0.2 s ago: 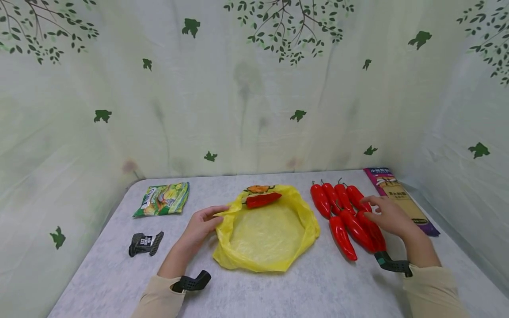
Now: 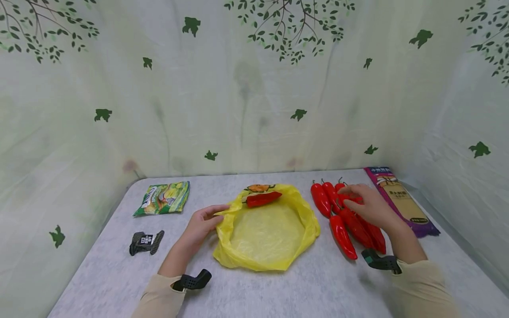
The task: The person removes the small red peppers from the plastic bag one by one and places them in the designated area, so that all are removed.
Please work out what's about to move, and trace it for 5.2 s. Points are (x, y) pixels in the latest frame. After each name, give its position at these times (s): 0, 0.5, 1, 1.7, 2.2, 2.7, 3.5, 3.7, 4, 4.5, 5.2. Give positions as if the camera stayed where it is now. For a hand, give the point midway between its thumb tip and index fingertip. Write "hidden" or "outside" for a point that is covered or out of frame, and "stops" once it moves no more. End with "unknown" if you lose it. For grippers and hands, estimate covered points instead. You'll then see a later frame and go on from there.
small red pepper: (262, 200) (262, 200) (259, 201) (260, 202) (259, 210) (261, 218) (261, 221) (261, 216) (268, 214) (288, 216) (322, 219)
right hand: (333, 200) (260, 208) (249, 205) (249, 207) (249, 211) (251, 220) (249, 222) (249, 218) (255, 216) (274, 217) (308, 220)

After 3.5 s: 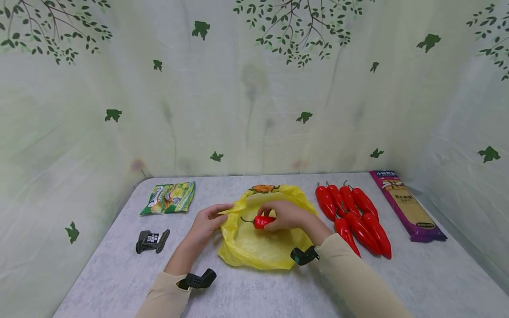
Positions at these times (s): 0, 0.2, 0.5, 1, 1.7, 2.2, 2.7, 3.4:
small red pepper: (266, 222) (266, 217) (273, 215) (293, 217) (327, 221) (341, 224) (360, 235) (388, 224)
right hand: (254, 223) (254, 218) (260, 216) (279, 218) (313, 221) (326, 223) (344, 231) (371, 213)

